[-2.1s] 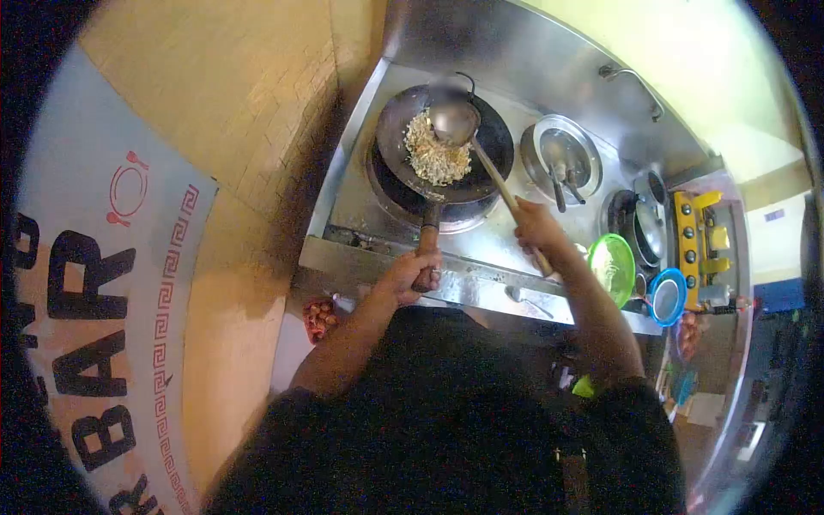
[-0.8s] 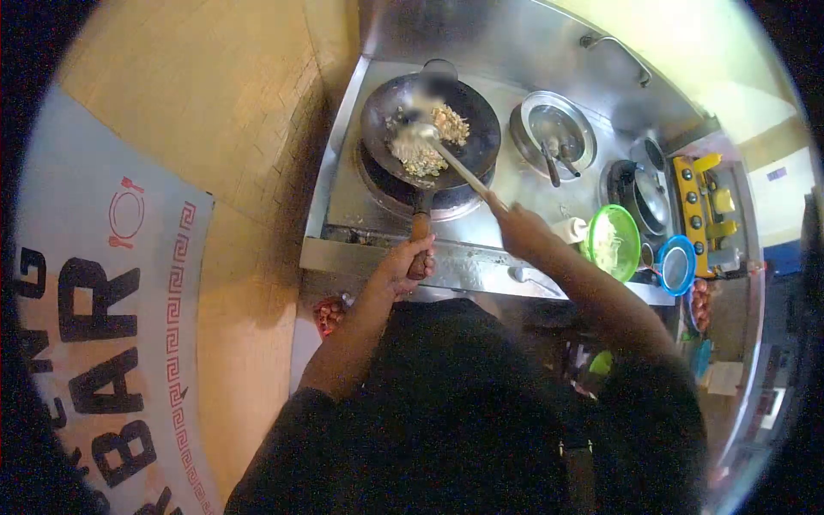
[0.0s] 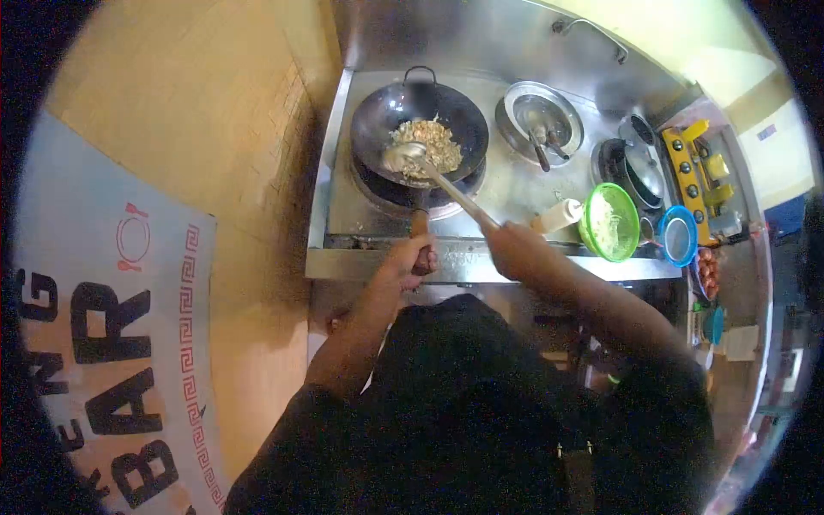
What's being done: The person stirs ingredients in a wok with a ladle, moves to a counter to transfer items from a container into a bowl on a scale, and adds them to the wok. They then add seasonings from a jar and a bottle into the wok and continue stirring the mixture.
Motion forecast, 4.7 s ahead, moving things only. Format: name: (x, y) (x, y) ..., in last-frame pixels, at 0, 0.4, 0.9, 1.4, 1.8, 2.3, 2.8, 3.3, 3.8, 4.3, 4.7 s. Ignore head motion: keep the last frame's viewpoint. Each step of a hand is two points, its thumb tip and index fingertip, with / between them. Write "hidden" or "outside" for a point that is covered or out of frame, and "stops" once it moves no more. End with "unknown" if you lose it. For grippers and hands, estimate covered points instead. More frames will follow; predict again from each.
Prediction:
long metal ladle: (460, 198) (522, 176) (455, 177) (457, 157) (463, 161) (463, 140) (449, 174) (506, 196) (448, 164) (523, 181) (454, 165)
left hand: (433, 239)/(431, 245) (442, 235)/(441, 240) (432, 241)/(432, 241) (433, 240)/(433, 240) (428, 235)/(427, 237) (428, 235)/(428, 241) (428, 234)/(427, 243) (437, 224)/(436, 234) (434, 234)/(433, 242) (451, 231)/(449, 240) (438, 235)/(437, 241)
right hand: (501, 248)/(484, 217) (582, 213)/(553, 183) (490, 216)/(479, 190) (475, 187)/(472, 179) (482, 184)/(475, 179) (482, 170)/(477, 156) (464, 201)/(463, 186) (549, 233)/(530, 208) (466, 195)/(461, 170) (585, 224)/(559, 191) (473, 193)/(469, 173)

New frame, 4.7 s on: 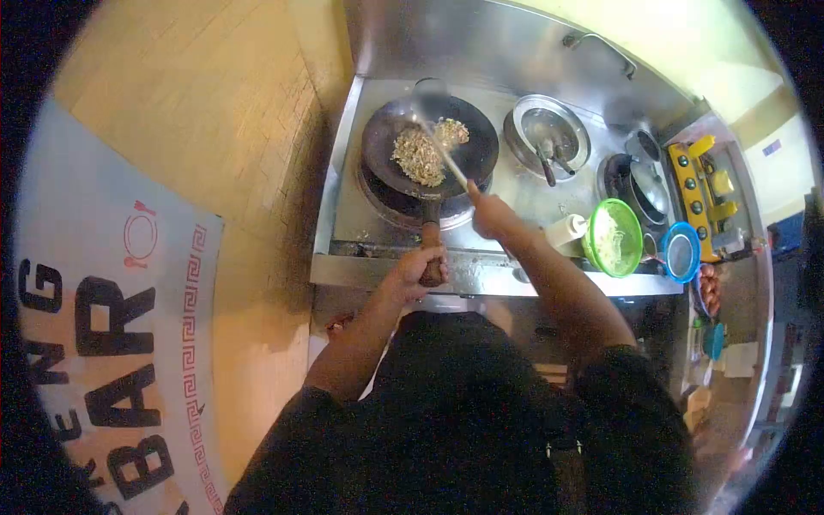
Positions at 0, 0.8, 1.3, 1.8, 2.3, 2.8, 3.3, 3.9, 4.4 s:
long metal ladle: (461, 178) (474, 182) (466, 178) (468, 222) (420, 238) (379, 163) (402, 209) (475, 190) (503, 219)
squeeze bottle with white cap: (564, 230) (564, 230) (564, 230) (564, 230) (565, 221) (520, 175) (544, 225) (571, 232) (571, 232)
left hand: (442, 247)/(441, 253) (453, 250)/(451, 256) (447, 250)/(446, 256) (485, 228)/(491, 239) (431, 239)/(423, 254) (406, 149)/(396, 151) (422, 218)/(412, 208) (496, 192)/(483, 190) (456, 253)/(459, 259)
right hand: (478, 206)/(475, 186) (498, 223)/(497, 203) (487, 209)/(477, 184) (489, 273)/(491, 252) (547, 224)/(563, 216) (509, 184)/(517, 166) (530, 225)/(544, 207) (515, 270)/(534, 241) (535, 259)/(527, 229)

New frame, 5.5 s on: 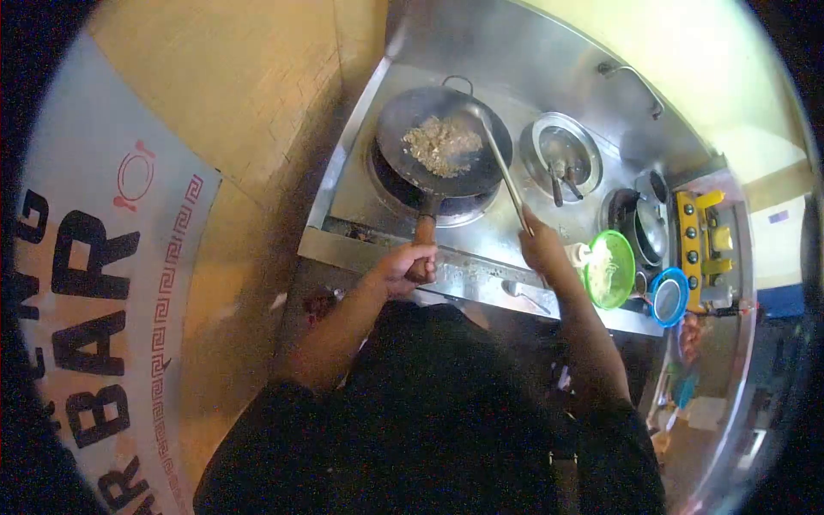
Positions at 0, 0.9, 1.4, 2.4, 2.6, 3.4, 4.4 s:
long metal ladle: (511, 187) (529, 188) (488, 194) (507, 192) (479, 202) (515, 203) (517, 188)
left hand: (433, 247)/(433, 253) (439, 250)/(435, 256) (436, 250)/(432, 253) (445, 252)/(442, 261) (439, 242)/(442, 252) (424, 294)/(426, 299) (448, 248)/(447, 258)
right hand: (524, 232)/(524, 203) (544, 220)/(543, 197) (510, 228)/(504, 205) (524, 234)/(517, 201) (508, 247)/(497, 211) (553, 247)/(538, 212) (526, 223)/(528, 200)

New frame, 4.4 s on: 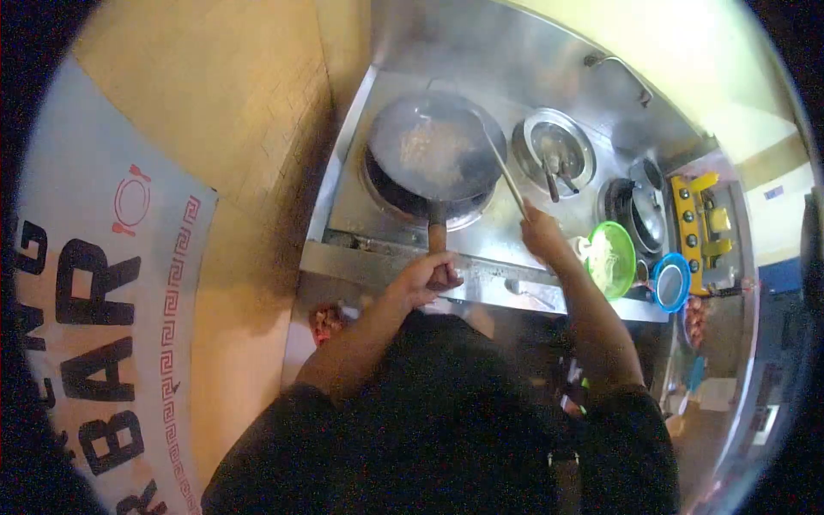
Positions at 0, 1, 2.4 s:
black wok with wooden handle: (436, 144) (437, 144) (460, 154)
long metal ladle: (512, 188) (480, 211) (496, 220)
right hand: (524, 222)/(525, 200) (510, 252)/(496, 222) (498, 245)/(500, 247)

